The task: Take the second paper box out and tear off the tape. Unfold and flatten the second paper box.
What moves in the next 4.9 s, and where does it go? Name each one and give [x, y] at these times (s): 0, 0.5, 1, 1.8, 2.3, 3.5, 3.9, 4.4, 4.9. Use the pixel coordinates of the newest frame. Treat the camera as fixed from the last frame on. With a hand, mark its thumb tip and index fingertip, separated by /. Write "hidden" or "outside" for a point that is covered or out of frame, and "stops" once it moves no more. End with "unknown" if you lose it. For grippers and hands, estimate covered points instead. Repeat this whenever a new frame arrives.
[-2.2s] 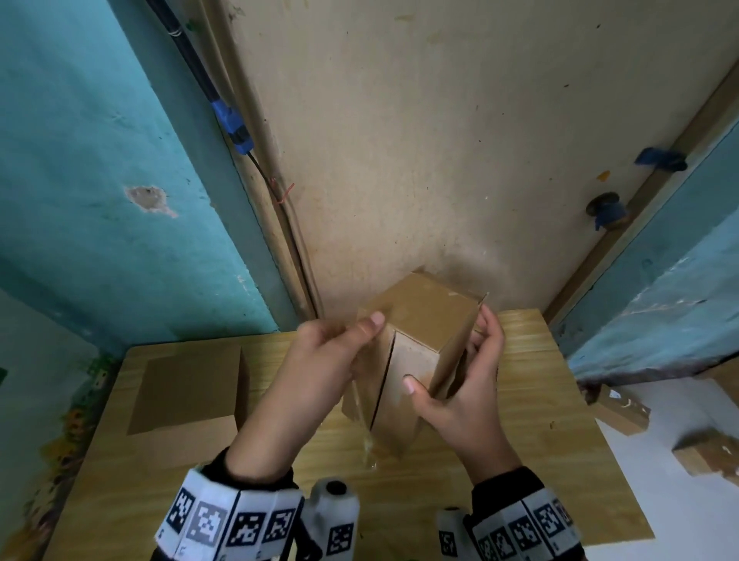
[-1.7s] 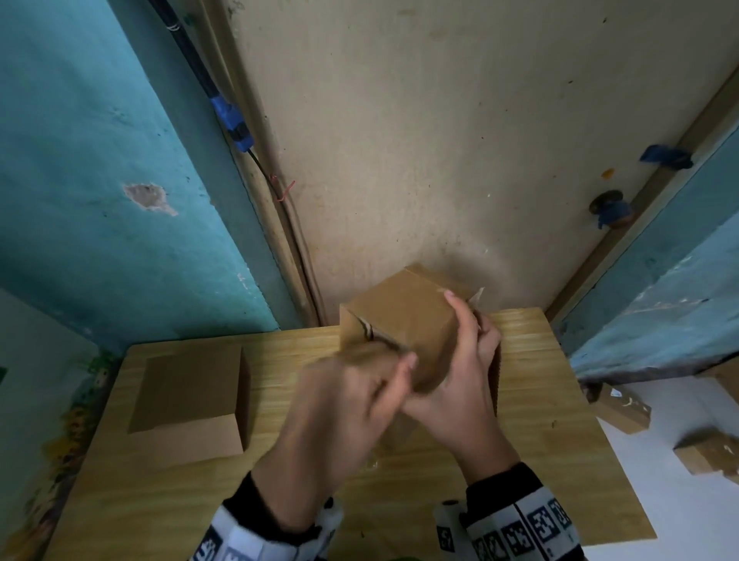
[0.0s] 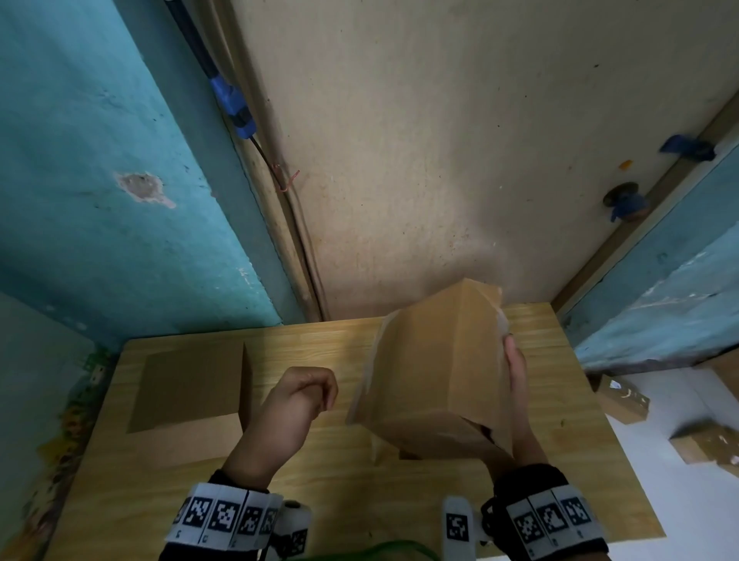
larger brown cardboard box: [436, 372] [429, 388] [422, 403] [416, 433] [415, 437] [417, 434] [426, 436] [402, 430] [383, 425]
left hand: [321, 398]/[329, 411] [309, 409]/[330, 407] [325, 406]/[327, 422] [329, 422]/[330, 425] [338, 423]/[350, 428] [345, 396]/[357, 423] [335, 422]/[348, 416] [339, 419]/[356, 415] [320, 421]/[337, 404]

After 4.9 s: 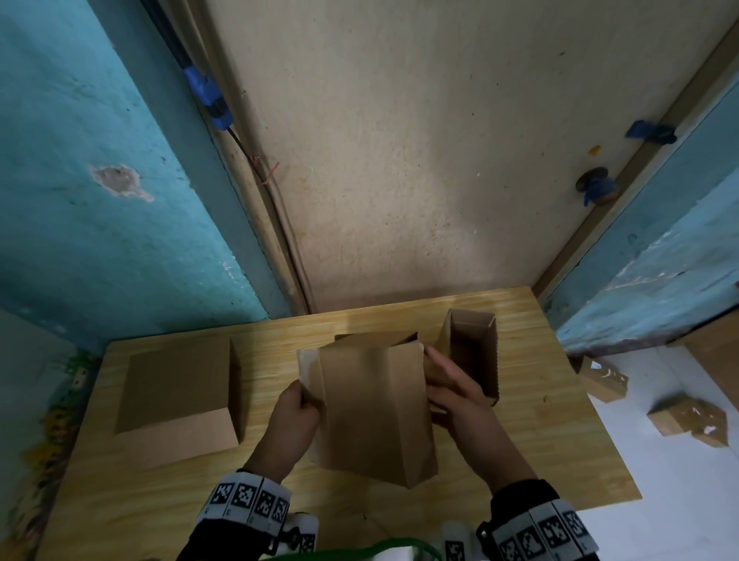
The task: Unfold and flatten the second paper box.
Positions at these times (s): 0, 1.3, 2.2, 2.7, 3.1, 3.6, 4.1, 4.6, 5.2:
larger brown cardboard box: [372, 407] [382, 444] [393, 425] [389, 420] [388, 411] [402, 398] [408, 388] [412, 377] [391, 386]
strip of clear tape: hidden hidden hidden [396, 398] [396, 376] [397, 346] [391, 351] [376, 368] [376, 360]
left hand: [311, 408]/[327, 391] [306, 371]/[315, 390] [378, 413]/[374, 437] [391, 396]/[390, 402] [392, 371]/[400, 367] [377, 346]/[379, 334] [350, 352]/[365, 348] [323, 375]/[342, 364] [352, 357]/[357, 342]
right hand: [427, 376]/[425, 340] [425, 395]/[409, 388] [403, 366]/[412, 414] [399, 373]/[397, 405] [398, 379]/[398, 407] [433, 366]/[422, 384] [451, 361]/[441, 378] [457, 360]/[447, 370] [442, 356]/[431, 375]

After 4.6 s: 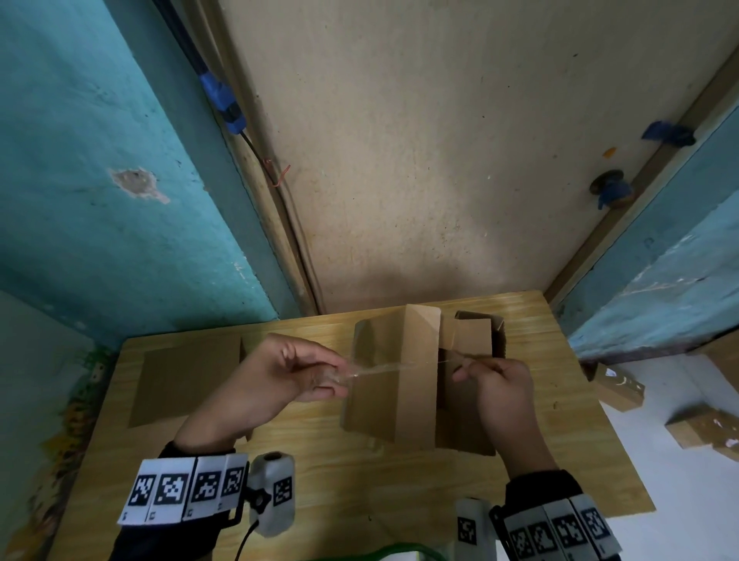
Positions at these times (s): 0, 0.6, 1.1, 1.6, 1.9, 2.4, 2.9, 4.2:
larger brown cardboard box: [418, 379] [396, 387] [397, 402] [395, 407] [402, 401] [402, 391] [376, 418] [381, 377]
strip of clear tape: [381, 369] [381, 361] [353, 362] [412, 378] [420, 381] hidden hidden hidden
left hand: [329, 375]/[347, 364] [357, 358]/[363, 343] [367, 360]/[347, 379] [405, 364]/[414, 397] [436, 381]/[428, 373] [347, 339]/[350, 309] [381, 366]/[357, 340] [324, 357]/[328, 369]
right hand: [463, 363]/[453, 372] [449, 359]/[437, 377] [421, 373]/[416, 384] [412, 384]/[403, 381] [419, 387]/[406, 391] [433, 380]/[429, 370] [422, 382]/[413, 375] [404, 382]/[414, 340]

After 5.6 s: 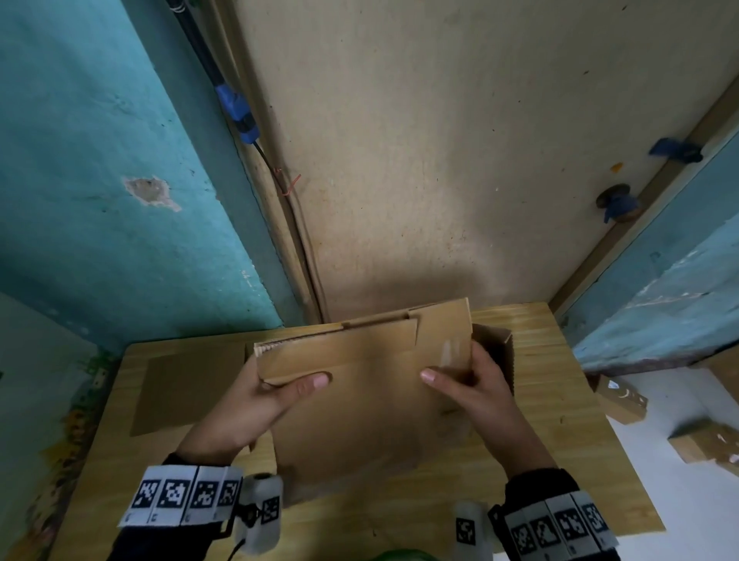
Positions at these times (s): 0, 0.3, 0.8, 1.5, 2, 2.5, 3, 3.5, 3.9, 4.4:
larger brown cardboard box: [367, 399] [371, 414] [380, 373] [339, 441] [255, 424] [183, 402] [188, 416] [184, 413] [188, 412] [195, 413]
left hand: [322, 381]/[325, 356] [316, 382]/[317, 350] [325, 384]/[321, 376] [303, 398]/[290, 425] [228, 418]/[231, 424] [159, 423]/[148, 400] [193, 456]/[181, 424] [198, 455]/[177, 418] [204, 439]/[182, 418] [193, 406]/[185, 423]
right hand: [425, 373]/[438, 337] [434, 392]/[430, 376] [441, 371]/[438, 356] [399, 392]/[379, 402] [319, 378]/[304, 387] [232, 402]/[239, 388] [239, 416]/[258, 396] [245, 431]/[258, 385] [243, 469]/[228, 422] [337, 419]/[332, 376]

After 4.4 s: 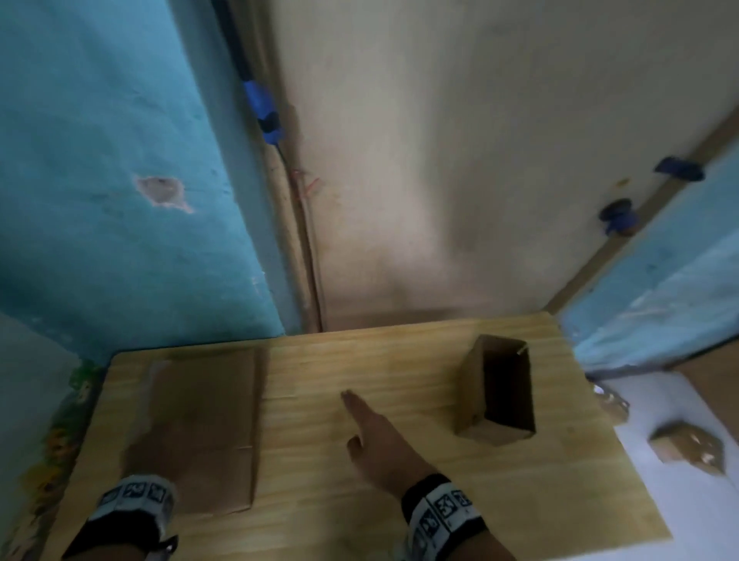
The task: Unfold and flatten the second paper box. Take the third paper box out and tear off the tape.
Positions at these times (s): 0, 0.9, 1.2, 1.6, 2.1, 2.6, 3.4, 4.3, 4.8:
larger brown cardboard box: [199, 430] [193, 445] stops
small narrow cardboard box: [498, 390] [498, 390] [498, 390] [498, 390] [498, 390] [498, 390] [498, 390] [461, 373] [463, 378]
left hand: [194, 422]/[183, 440] [380, 421]/[378, 418] [387, 427]/[396, 416] [396, 439]/[401, 432] [409, 460]/[399, 454] [401, 464]/[401, 463] [395, 435]/[386, 430] [455, 354]/[447, 344] [450, 418]/[445, 346]
right hand: [354, 435]/[346, 389] [468, 434]/[444, 395] [492, 416]/[464, 381] [494, 410]/[470, 387] [495, 408]/[476, 390] [522, 397]/[508, 382] [541, 382]/[529, 366] [516, 399]/[495, 381] [543, 352]/[532, 327]

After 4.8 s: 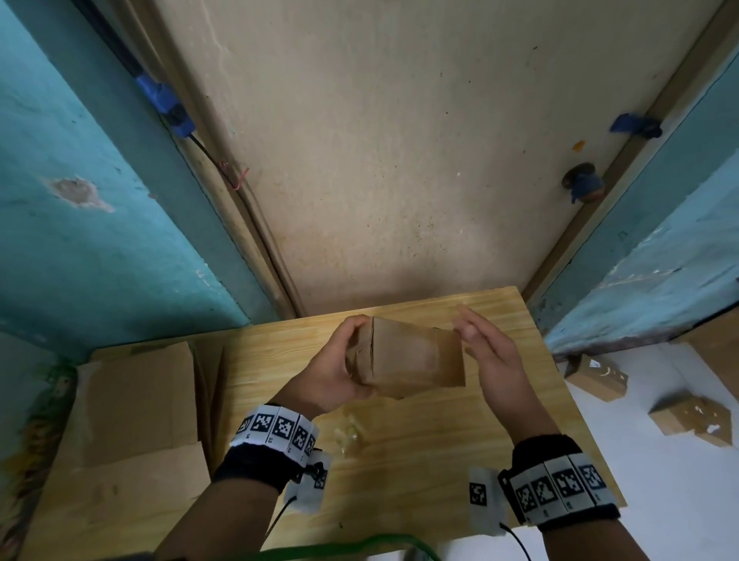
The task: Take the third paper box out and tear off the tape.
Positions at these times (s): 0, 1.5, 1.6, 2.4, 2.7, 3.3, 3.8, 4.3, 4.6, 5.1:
small narrow cardboard box: [406, 356] [426, 367] [427, 369] [418, 360] [433, 361] [419, 370] [411, 395] [419, 411] [439, 404] [470, 378]
strip of clear tape: hidden [396, 364] [397, 359] [362, 328] [328, 320] [366, 333] [342, 320] [351, 317] [383, 334] [369, 356]
left hand: [380, 395]/[377, 326] [397, 359]/[404, 363] [392, 351]/[400, 354] [331, 321]/[339, 326] [287, 314]/[301, 311] [333, 338]/[359, 339] [364, 329]/[353, 345] [382, 335]/[353, 326] [401, 346]/[385, 335] [398, 367]/[371, 356]
right hand: [466, 326]/[461, 303] [408, 402]/[433, 333] [408, 406]/[432, 334] [427, 403]/[443, 340] [456, 413]/[467, 345] [444, 411]/[455, 343] [435, 433]/[441, 364] [458, 395]/[444, 367] [485, 371]/[451, 371] [525, 366]/[486, 363]

